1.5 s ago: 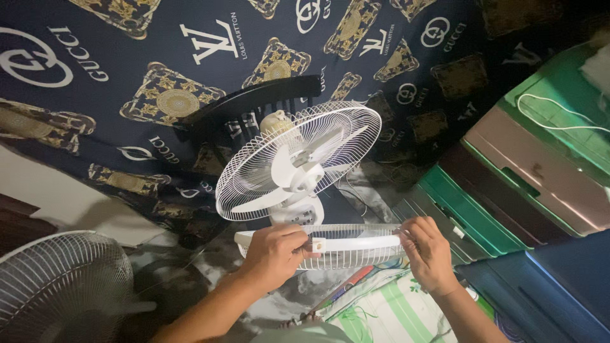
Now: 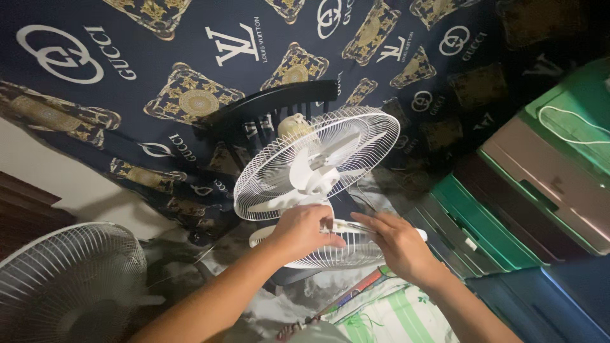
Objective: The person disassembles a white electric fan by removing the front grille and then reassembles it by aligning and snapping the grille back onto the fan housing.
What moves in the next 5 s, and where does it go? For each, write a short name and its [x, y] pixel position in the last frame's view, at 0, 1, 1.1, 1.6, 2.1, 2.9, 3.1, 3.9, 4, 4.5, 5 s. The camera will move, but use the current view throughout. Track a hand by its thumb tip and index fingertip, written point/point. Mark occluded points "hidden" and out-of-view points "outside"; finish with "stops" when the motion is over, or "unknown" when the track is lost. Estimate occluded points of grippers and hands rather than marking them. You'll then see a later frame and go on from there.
left hand: [342, 246]/[325, 228] [329, 233]/[335, 214] [330, 233]/[335, 214] [334, 230]/[340, 211] [337, 230]/[342, 212] [336, 220]/[342, 210] [334, 221]/[341, 213] [336, 224]/[338, 215] [335, 225]/[337, 217] [336, 224]/[337, 213] [337, 225]/[334, 223]
right hand: [371, 239]/[355, 213] [386, 235]/[368, 210] [386, 234]/[367, 209] [387, 229]/[371, 207] [389, 230]/[370, 208] [384, 230]/[368, 208] [382, 232]/[365, 209] [382, 233]/[364, 212] stops

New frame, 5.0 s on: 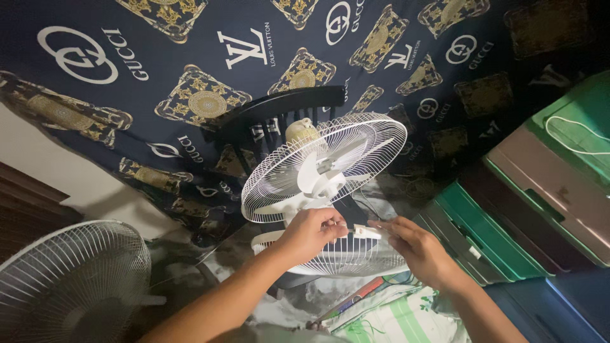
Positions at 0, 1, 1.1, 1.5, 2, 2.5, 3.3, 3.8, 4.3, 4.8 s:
white front fan grille: [339, 253] [341, 258] [345, 257] [353, 246] [352, 257] [352, 257] [333, 177] [335, 162] [335, 172] [339, 173]
red-handled screwdriver: [383, 222] [379, 242] [380, 243] [384, 246] hidden hidden [369, 121] [372, 101] stops
left hand: [345, 232]/[342, 230] [356, 243]/[351, 241] [355, 242]/[352, 240] [355, 239]/[352, 235] [355, 281]/[329, 282] [359, 251]/[340, 256] [332, 146]/[317, 143] [330, 122]/[317, 118] [325, 129]/[319, 120] [330, 125]/[324, 116]
right hand: [390, 243]/[370, 223] [371, 250]/[361, 236] [372, 251]/[363, 236] [378, 251]/[368, 235] [375, 290]/[364, 270] [388, 264]/[370, 246] [355, 130]/[342, 124] [350, 108]/[338, 103] [348, 108]/[338, 103] [352, 108]/[346, 102]

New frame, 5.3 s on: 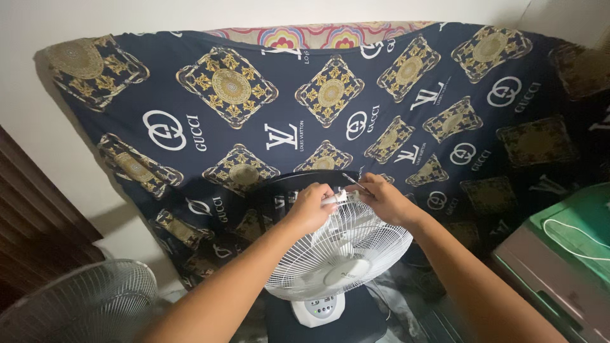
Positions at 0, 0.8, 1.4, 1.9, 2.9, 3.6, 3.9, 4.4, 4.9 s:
left hand: [336, 207]/[330, 200] [333, 208]/[329, 199] [332, 208]/[330, 198] [333, 208]/[331, 198] [331, 209]/[338, 188] [331, 209]/[340, 189] [332, 209]/[338, 191] [333, 209]/[348, 182] [328, 210]/[344, 192]

